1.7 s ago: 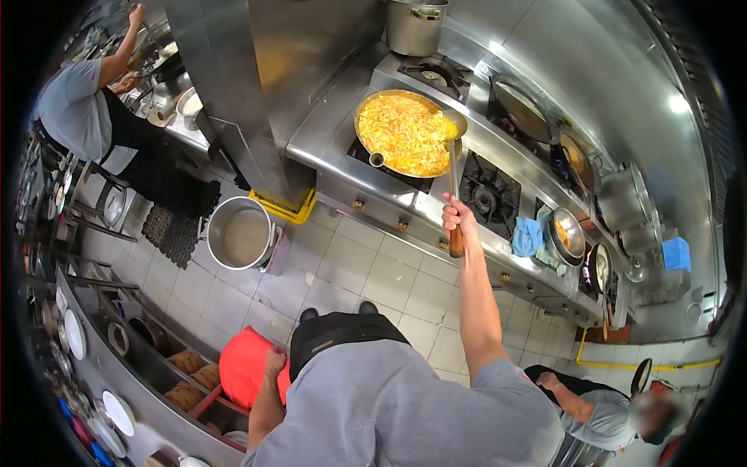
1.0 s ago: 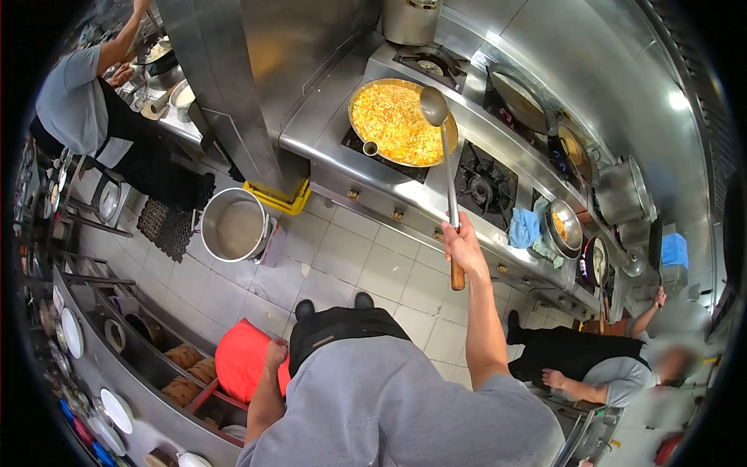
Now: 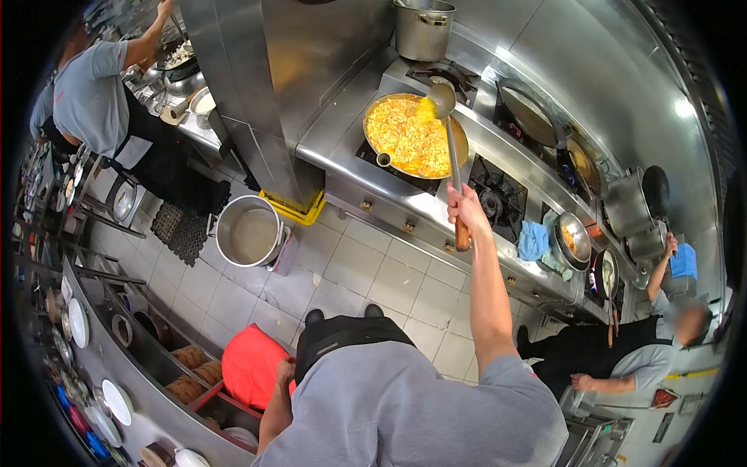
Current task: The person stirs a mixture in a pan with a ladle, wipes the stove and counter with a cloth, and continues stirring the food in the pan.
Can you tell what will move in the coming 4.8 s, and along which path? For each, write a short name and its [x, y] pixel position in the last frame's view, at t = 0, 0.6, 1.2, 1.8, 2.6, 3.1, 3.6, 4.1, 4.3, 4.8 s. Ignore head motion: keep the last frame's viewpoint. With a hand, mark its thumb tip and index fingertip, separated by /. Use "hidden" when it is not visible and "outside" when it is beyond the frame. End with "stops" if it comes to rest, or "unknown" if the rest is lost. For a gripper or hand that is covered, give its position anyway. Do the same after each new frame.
long steel ladle with wooden handle: [453, 161] [441, 195] [444, 176] [434, 186] stops
left hand: [294, 364]/[296, 360] [293, 358]/[296, 354] [284, 356]/[287, 355] [306, 346]/[305, 347] [354, 323]/[348, 323] [333, 349]/[328, 349] [296, 386]/[292, 386] [282, 387]/[280, 385] [283, 387]/[281, 386] [278, 380]/[276, 379]
right hand: [450, 188]/[449, 188] [446, 230]/[454, 223] [450, 211]/[458, 200] [461, 239]/[463, 237] [441, 328]/[440, 329] [419, 334]/[419, 334] [380, 366]/[390, 373] [389, 377]/[395, 384] [391, 375]/[392, 379] [397, 388]/[396, 392]

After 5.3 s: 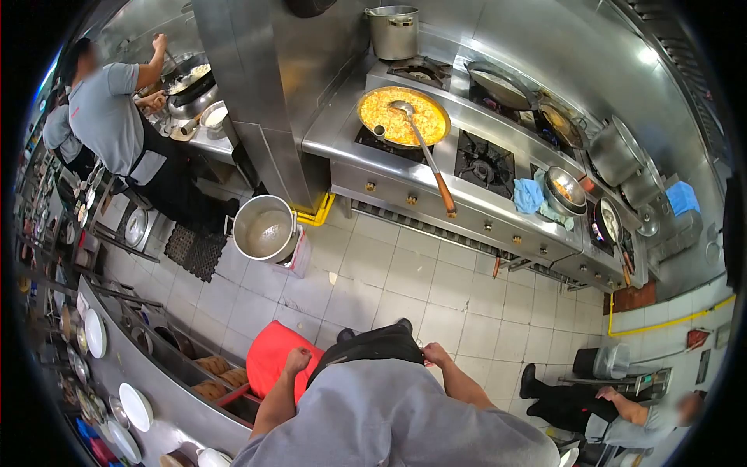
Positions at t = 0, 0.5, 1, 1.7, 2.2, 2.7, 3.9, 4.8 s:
left hand: [310, 355]/[307, 354] [303, 377]/[301, 378] [307, 368]/[304, 369] stops

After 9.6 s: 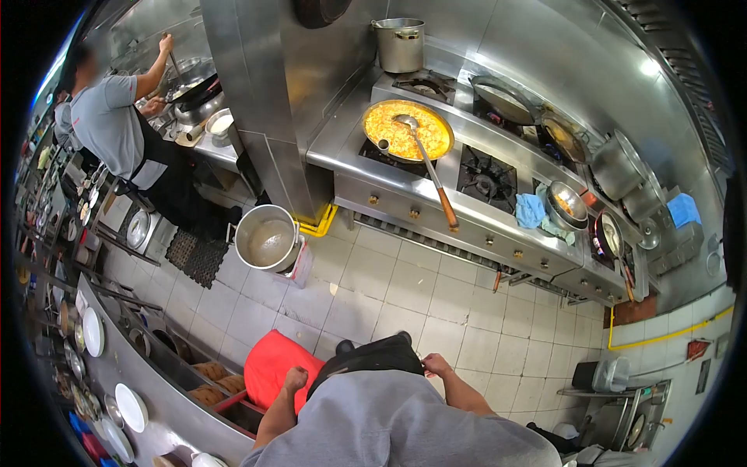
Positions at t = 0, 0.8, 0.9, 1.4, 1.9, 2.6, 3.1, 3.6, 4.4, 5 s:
left hand: [305, 373]/[306, 373] [308, 373]/[308, 374] [307, 373]/[308, 374] [304, 372]/[304, 372] [313, 362]/[313, 363] [351, 338]/[352, 341] [393, 317]/[392, 319] [390, 324]/[390, 327] [395, 323]/[396, 325] [400, 320]/[400, 322]
right hand: [422, 361]/[422, 364] [424, 359]/[424, 361] [423, 359]/[423, 361] [421, 362]/[421, 365] [432, 356]/[432, 358] [497, 259]/[494, 264] [579, 163]/[572, 164] [571, 157]/[569, 156] stops

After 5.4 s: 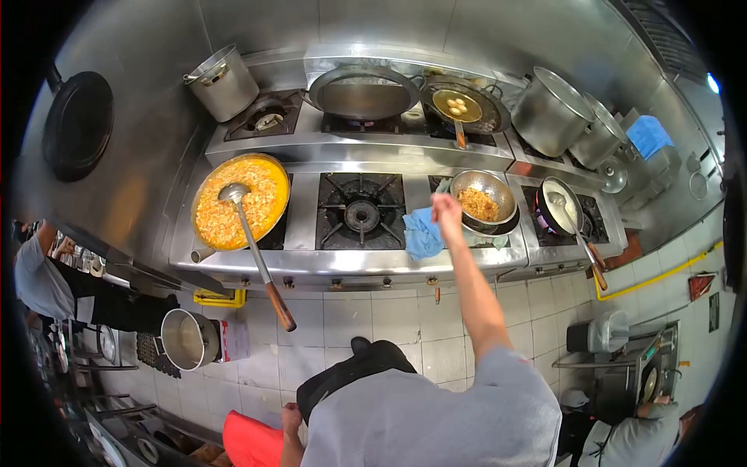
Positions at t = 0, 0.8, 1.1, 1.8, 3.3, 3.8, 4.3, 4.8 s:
left hand: [296, 405]/[298, 405] [281, 436]/[283, 437] [289, 456]/[290, 456] [288, 462]/[289, 460] outside stops
right hand: [437, 198]/[433, 201] [381, 379]/[385, 383] [368, 414]/[370, 413] [362, 423]/[362, 424] [358, 412]/[362, 411] [360, 404]/[363, 409] [367, 410]/[371, 404] [363, 416]/[366, 412]

